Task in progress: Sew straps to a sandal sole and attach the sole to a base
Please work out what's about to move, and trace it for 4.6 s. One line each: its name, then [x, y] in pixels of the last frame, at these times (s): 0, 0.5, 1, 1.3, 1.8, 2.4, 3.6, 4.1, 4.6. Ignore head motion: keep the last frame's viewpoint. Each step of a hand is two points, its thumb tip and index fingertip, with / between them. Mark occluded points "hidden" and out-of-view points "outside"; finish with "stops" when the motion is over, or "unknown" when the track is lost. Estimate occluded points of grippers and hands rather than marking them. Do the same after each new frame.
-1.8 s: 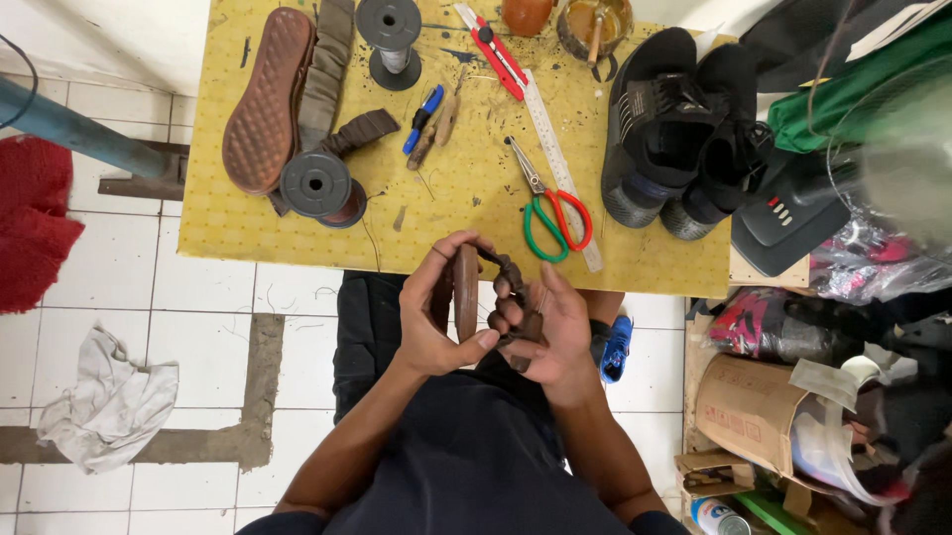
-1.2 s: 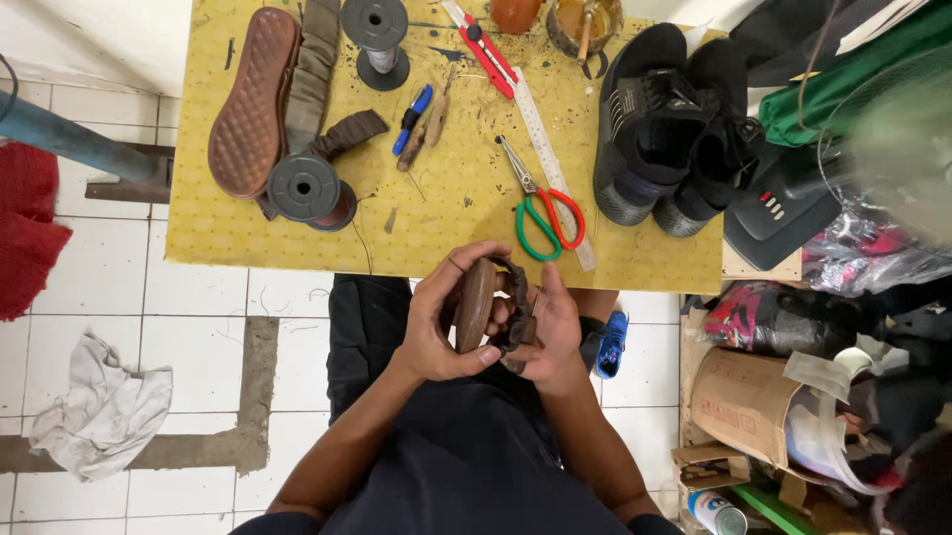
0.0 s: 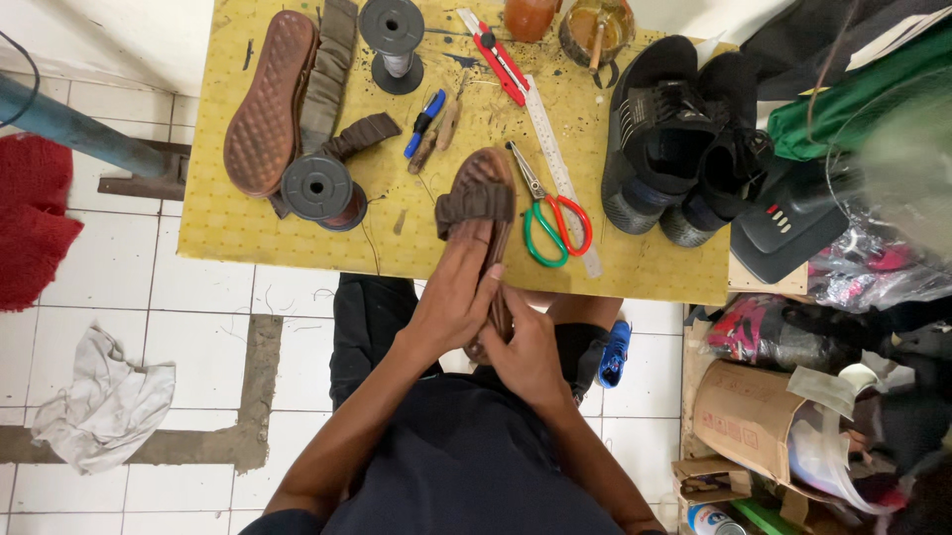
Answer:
brown sandal with ruched strap: [480, 238] [462, 255] [464, 255] [469, 258] [472, 261] [492, 247] [462, 237] [468, 228] [473, 225]
left hand: [500, 265]/[496, 219] [513, 256]/[461, 165] [521, 260]/[468, 166] [528, 267]/[475, 169] [541, 273]/[493, 182] [450, 223]/[425, 189] [457, 209]/[443, 169] [471, 214]/[450, 162] [473, 212]/[450, 164]
right hand: [481, 321]/[489, 284] [458, 347]/[468, 305] [461, 346]/[471, 304] [464, 349]/[476, 309] [470, 347]/[480, 312] [501, 298]/[499, 272] [453, 193]/[464, 200] stops

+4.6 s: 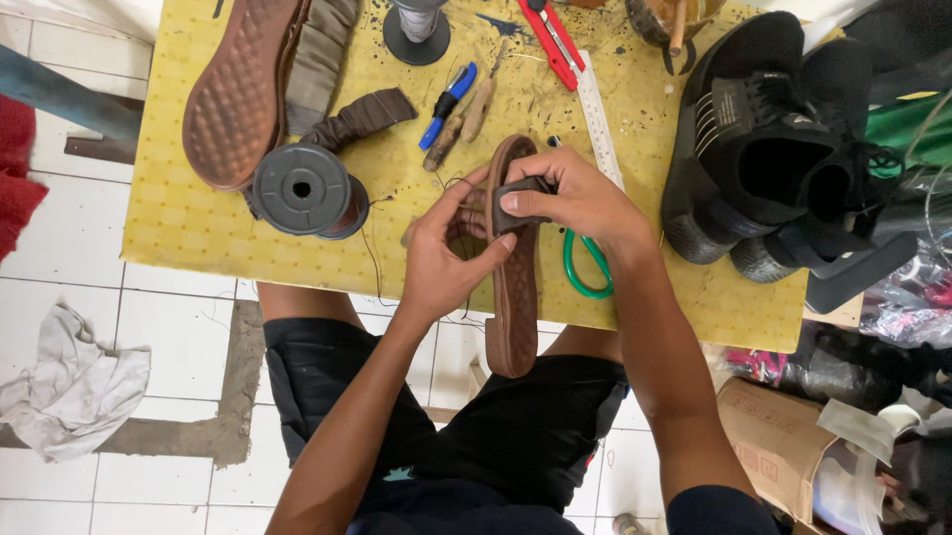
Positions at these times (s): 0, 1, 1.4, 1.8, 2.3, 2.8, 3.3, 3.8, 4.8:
brown sandal with ruched strap: [513, 256] [516, 197] [499, 196] [493, 196] [496, 196] [488, 211] [496, 192] stops
dark brown ruched strap: [351, 123] [351, 123] [351, 123] [351, 123] [244, 226] [209, 374] [373, 491] [406, 487] [430, 433]
left hand: [513, 235]/[486, 167] [452, 221]/[472, 221] [298, 290]/[327, 316] [261, 206]/[214, 199] [217, 260]/[203, 267] [171, 437]/[162, 444] outside outside [377, 515]/[389, 502]
right hand: [490, 205]/[502, 212] [517, 137]/[539, 102] [495, 152]/[524, 118] [492, 155]/[517, 120] [504, 152]/[517, 120] [508, 151]/[536, 90] outside outside outside/[418, 502]

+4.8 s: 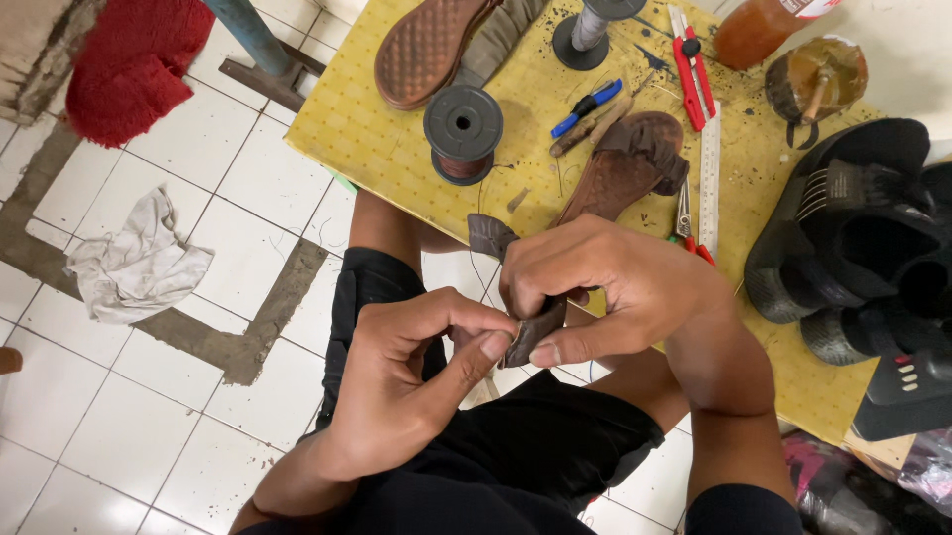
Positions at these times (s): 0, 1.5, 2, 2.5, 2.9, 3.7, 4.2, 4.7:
dark brown ruched strap: [535, 320] [513, 295] [518, 302] [524, 306] [518, 305] [511, 300] [403, 242] [402, 249]
left hand: [504, 337]/[513, 334] [461, 292]/[470, 294] [478, 296]/[479, 315] [498, 305]/[481, 339] [495, 295]/[476, 332] [475, 290]/[459, 328] [274, 201]/[302, 219] [285, 196]/[310, 247]
right hand: [530, 362]/[542, 337] [508, 316]/[526, 305] [511, 341]/[528, 309] [516, 351]/[530, 312] [508, 344]/[530, 312] [519, 359]/[504, 301] [521, 303]/[564, 276] [489, 301]/[531, 292]

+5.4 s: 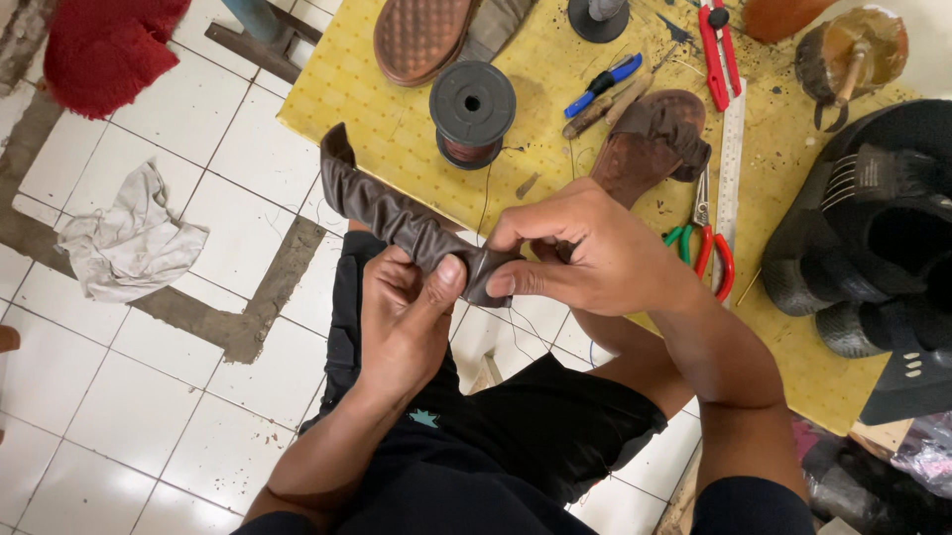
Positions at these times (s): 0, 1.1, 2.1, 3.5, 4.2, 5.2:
brown strapless sandal sole: [424, 25] [424, 25] [424, 25] [424, 25] outside outside
dark brown ruched strap: [409, 226] [493, 235] [532, 335] [567, 304] [615, 299] [726, 355]
left hand: [458, 263]/[459, 272] [504, 322]/[459, 343] [511, 341]/[514, 333] [439, 197]/[448, 198] outside [648, 415]/[655, 334]
right hand: [482, 291]/[509, 281] [526, 278]/[580, 270] [546, 368]/[558, 333] [570, 316]/[558, 301] [622, 306]/[607, 275] [618, 354]/[665, 304]

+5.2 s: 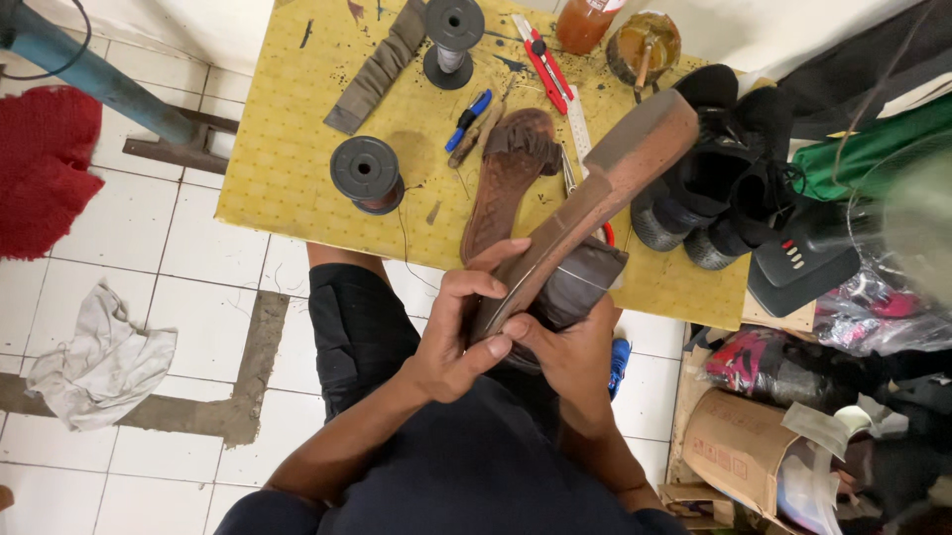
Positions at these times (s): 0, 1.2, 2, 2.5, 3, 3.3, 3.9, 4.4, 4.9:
brown strapless sandal sole: [585, 208] [561, 203] [534, 179] [529, 188] [522, 182] [531, 167] [539, 166] [525, 167] [530, 167]
dark brown ruched strap: [570, 294] [555, 284] [536, 256] [543, 262] [542, 274] [537, 314] [529, 313] [547, 317] [551, 317]
left hand: [507, 343]/[501, 294] [497, 302]/[472, 226] [478, 282]/[461, 211] [472, 300]/[458, 221] [453, 261]/[446, 206] [467, 254]/[458, 200] [471, 275]/[457, 204] [478, 268]/[444, 205] [487, 270]/[445, 205]
right hand: [501, 315]/[527, 273] [507, 289]/[528, 288] [490, 267]/[519, 225] [487, 279]/[513, 215] [543, 238]/[527, 255] [516, 315]/[505, 330] [491, 279]/[504, 329] [490, 271]/[517, 324] [499, 254]/[554, 287]

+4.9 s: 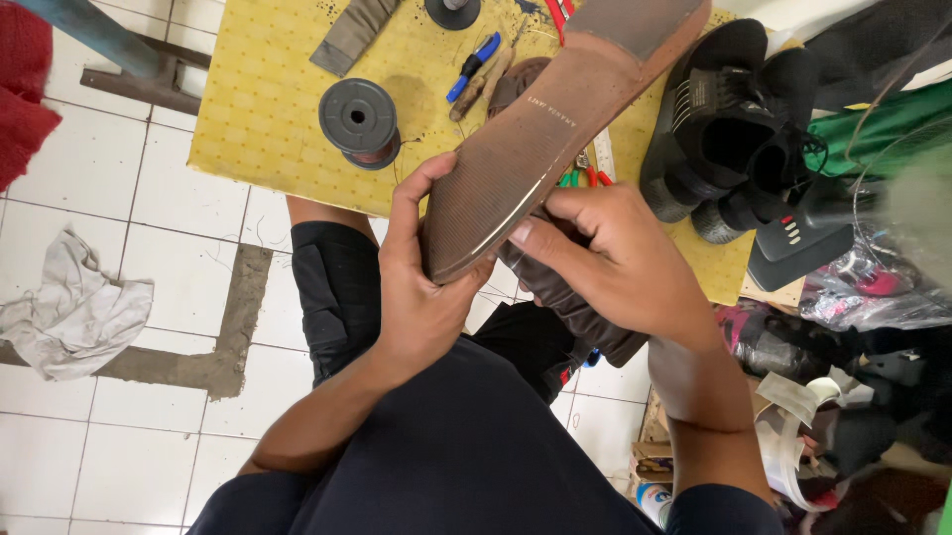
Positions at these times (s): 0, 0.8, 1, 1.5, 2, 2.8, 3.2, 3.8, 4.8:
brown strapless sandal sole: [553, 125] [529, 132] [544, 128] [541, 144] [535, 143] [557, 174] [561, 176] [556, 178] [539, 173]
dark brown ruched strap: [567, 297] [537, 281] [548, 297] [555, 307] [545, 283] [534, 291] [532, 286] [527, 291] [558, 295]
left hand: [494, 241]/[451, 165] [485, 255]/[439, 184] [498, 254]/[456, 179] [500, 263]/[450, 185] [493, 262]/[448, 181] [510, 296]/[470, 218] [497, 274]/[480, 201] [500, 280]/[481, 201] [496, 251]/[478, 180]
right hand: [512, 225]/[571, 264] [489, 223]/[555, 258] [488, 240]/[503, 261] [510, 259]/[533, 294] [496, 234]/[497, 255] [509, 248]/[517, 275] [513, 233]/[526, 275] [501, 230]/[534, 276] [503, 210]/[519, 239]

